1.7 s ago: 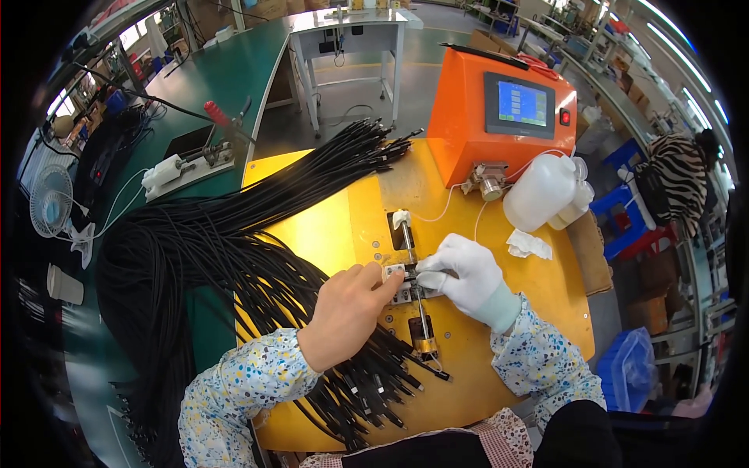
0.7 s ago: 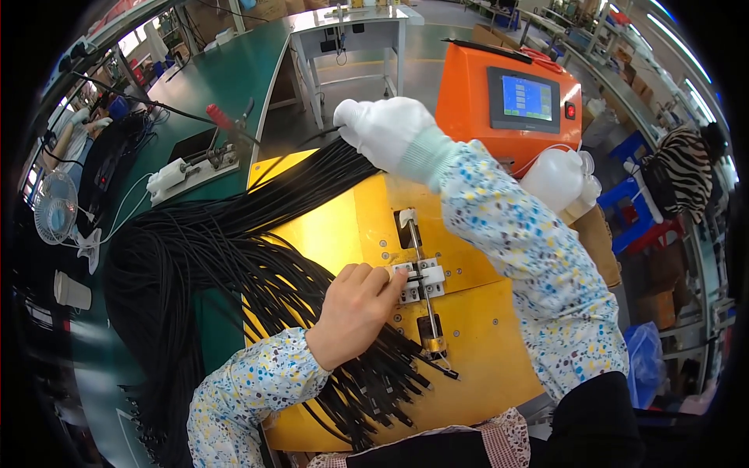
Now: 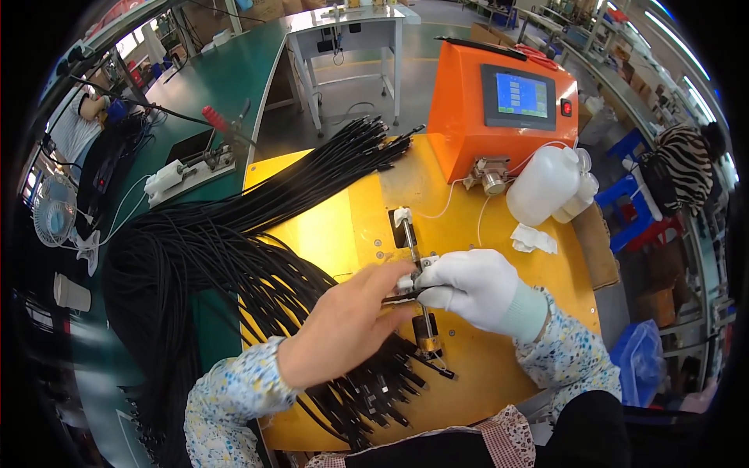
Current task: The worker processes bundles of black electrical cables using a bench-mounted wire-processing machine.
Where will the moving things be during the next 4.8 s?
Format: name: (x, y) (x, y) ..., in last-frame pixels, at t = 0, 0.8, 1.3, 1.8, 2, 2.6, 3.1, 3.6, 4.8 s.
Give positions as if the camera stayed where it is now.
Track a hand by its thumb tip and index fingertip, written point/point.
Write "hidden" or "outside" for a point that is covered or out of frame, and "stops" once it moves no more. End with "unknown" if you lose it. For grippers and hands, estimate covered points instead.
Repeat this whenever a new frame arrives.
black cable: (407, 295) (406, 275) (411, 276) (397, 280) (384, 284) hidden hidden hidden hidden
black cable: hidden hidden hidden (373, 146) (394, 188) (415, 276) (414, 276) (395, 282) hidden
left hand: (406, 310)/(408, 289) (378, 299)/(393, 272) (384, 300)/(399, 272) (372, 287)/(386, 270) (367, 310)/(377, 299) (377, 299)/(402, 278) (381, 300)/(404, 277) (372, 293)/(379, 276) (282, 316)/(291, 312)
right hand: (428, 304)/(422, 289) (403, 196)/(402, 186) (346, 161)/(343, 156) (407, 160)/(400, 154) (425, 196)/(422, 190) (430, 275)/(436, 269) (455, 261)/(463, 255) (461, 262)/(471, 254) (300, 309)/(304, 298)

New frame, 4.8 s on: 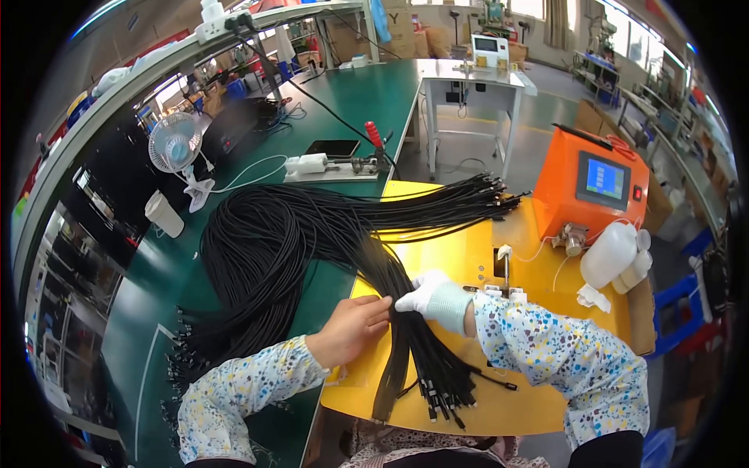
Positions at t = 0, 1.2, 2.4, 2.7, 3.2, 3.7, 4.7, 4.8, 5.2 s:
bundle of black cables: (380, 269) (248, 304) (265, 274) stops
black cable: hidden hidden (517, 226) (509, 225) (501, 298) (504, 288) (503, 293) (494, 290) (488, 288)
black cable: hidden hidden hidden hidden hidden hidden (468, 204) (474, 196) (515, 221)
left hand: (387, 300)/(392, 302) (229, 319)/(227, 300) (478, 230)/(466, 212) (473, 221)/(473, 207) (492, 316)/(493, 310) (472, 309)/(489, 297) (470, 310)/(488, 297) (470, 304)/(481, 291) (466, 325)/(477, 312)
right hand: (398, 304)/(402, 298) (565, 271)/(556, 256) (522, 235)/(517, 231) (524, 236)/(522, 239) (506, 315)/(502, 304) (514, 302)/(512, 294) (482, 217)/(485, 213) (487, 202)/(489, 198) (524, 246)/(527, 241)

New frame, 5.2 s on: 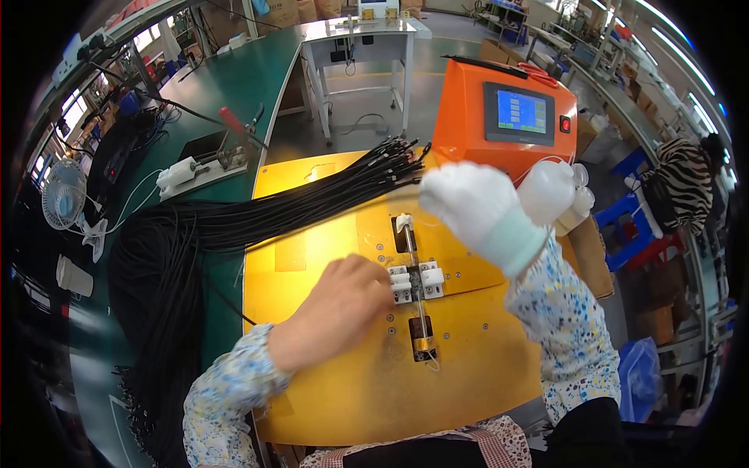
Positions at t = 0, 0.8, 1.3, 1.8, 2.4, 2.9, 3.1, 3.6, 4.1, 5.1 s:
black cable: (384, 287) (390, 394) stops
black cable: (410, 183) (407, 285) (410, 280) (411, 281) (385, 285) (411, 397) stops
black cable: hidden hidden hidden (344, 163) (386, 216) (412, 278) (409, 280) (410, 281) (397, 283) (369, 373)
black cable: hidden hidden hidden hidden hidden hidden hidden hidden (384, 168) (409, 279)
left hand: (377, 322)/(385, 305) (393, 297)/(398, 289) (377, 302)/(399, 278) (378, 298)/(399, 279) (377, 314)/(379, 306) (374, 300)/(404, 277) (375, 301)/(399, 279) (376, 303)/(397, 281) (373, 292)/(386, 272) (378, 301)/(394, 282)
right hand: (427, 212)/(429, 205) (423, 284)/(425, 287) (379, 194)/(380, 180) (371, 164)/(363, 161) (406, 219)/(411, 214) (428, 285)/(428, 277) (426, 279)/(426, 270) (380, 180)/(380, 176) (417, 178)/(402, 164) (428, 270)/(432, 263)

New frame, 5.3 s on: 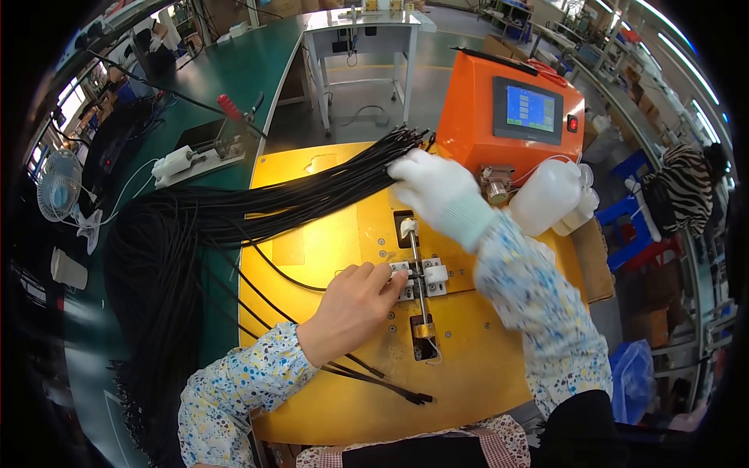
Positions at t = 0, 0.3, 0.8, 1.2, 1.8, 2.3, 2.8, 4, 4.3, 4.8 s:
black cable: (413, 276) (416, 277) (404, 278) (388, 319) (385, 384) (385, 384) (385, 384) hidden hidden hidden
black cable: hidden hidden (382, 185) (403, 227) (416, 276) (417, 277) (400, 278) (384, 344) stops
black cable: hidden hidden hidden hidden hidden hidden (409, 185) (417, 275) stops
left hand: (385, 297)/(400, 278) (387, 297)/(405, 277) (381, 290)/(394, 270) (369, 322)/(381, 313) (382, 297)/(406, 278) (386, 298)/(409, 278) (379, 284)/(382, 271) (388, 296)/(406, 276) (382, 297)/(404, 273) (381, 299)/(405, 274)
right hand: (401, 196)/(400, 181) (380, 173)/(381, 170) (412, 195)/(397, 180) (427, 235)/(426, 223) (427, 217)/(428, 208) (374, 164)/(372, 157) (438, 189)/(434, 182) (434, 278)/(433, 274) (418, 215)/(417, 206) (372, 165)/(373, 165)

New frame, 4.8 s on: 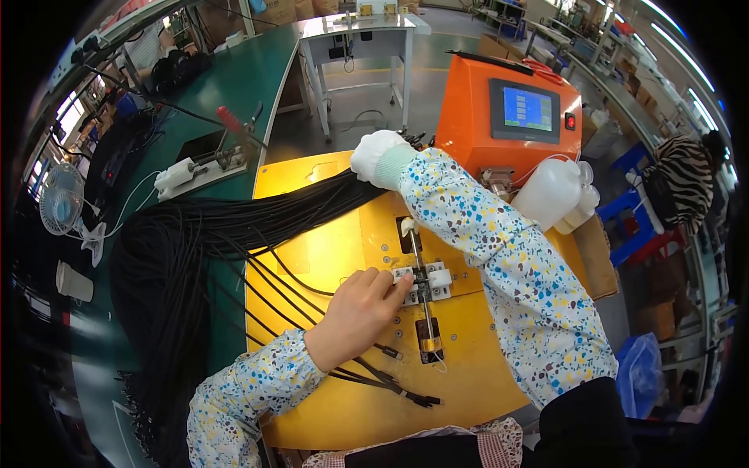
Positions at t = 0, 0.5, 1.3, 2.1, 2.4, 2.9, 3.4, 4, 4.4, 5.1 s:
black cable: (419, 281) (404, 283) (382, 375) (382, 375) (382, 375) (382, 375) hidden hidden hidden hidden
black cable: hidden (404, 140) (422, 286) (417, 279) (419, 280) (406, 282) (416, 378) stops
black cable: hidden hidden hidden hidden hidden (352, 160) (418, 255) (417, 279) stops
left hand: (386, 303)/(408, 278) (381, 292)/(389, 280) (409, 297)/(408, 291) (386, 302)/(403, 278) (389, 303)/(404, 277) (385, 292)/(398, 270) (393, 321)/(405, 300) (397, 293)/(405, 279) (389, 302)/(407, 274) (386, 302)/(404, 272)
right hand: (371, 171)/(372, 171) (439, 154)/(427, 143) (441, 284)/(435, 280) (401, 206)/(401, 193) (378, 182)/(378, 180) (375, 164)/(372, 156) (433, 261)/(437, 248) (435, 283)/(438, 277) (435, 227)/(437, 220) (393, 146)/(388, 141)

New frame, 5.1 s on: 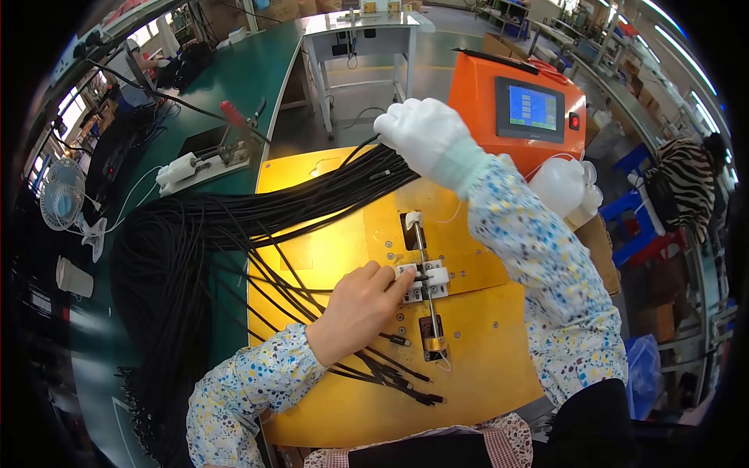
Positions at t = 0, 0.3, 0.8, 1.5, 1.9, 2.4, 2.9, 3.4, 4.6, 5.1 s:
black cable: (420, 277) (410, 279) (411, 343) (411, 343) (411, 343) (411, 343) (411, 343) (411, 343) hidden hidden
black cable: (371, 139) (414, 191) (421, 283) (421, 279) (422, 276) (421, 274) (420, 278) (427, 275) (407, 350) (407, 350)
black cable: hidden hidden hidden hidden hidden hidden hidden (412, 138) (425, 281) (425, 287)
left hand: (389, 299)/(407, 269) (387, 287)/(393, 272) (411, 295)/(415, 281) (410, 285)/(409, 278) (406, 285)/(403, 281) (401, 293)/(413, 277) (391, 300)/(408, 272) (395, 296)/(406, 272) (412, 294)/(409, 292) (415, 300)/(410, 300)
right hand: (397, 143)/(393, 139) (435, 191)/(428, 185) (438, 285)/(437, 278) (437, 282)/(434, 276) (439, 287)/(433, 271) (437, 282)/(436, 273) (433, 188)/(434, 185) (426, 150)/(425, 153) (449, 281)/(442, 271) (441, 283)/(441, 284)

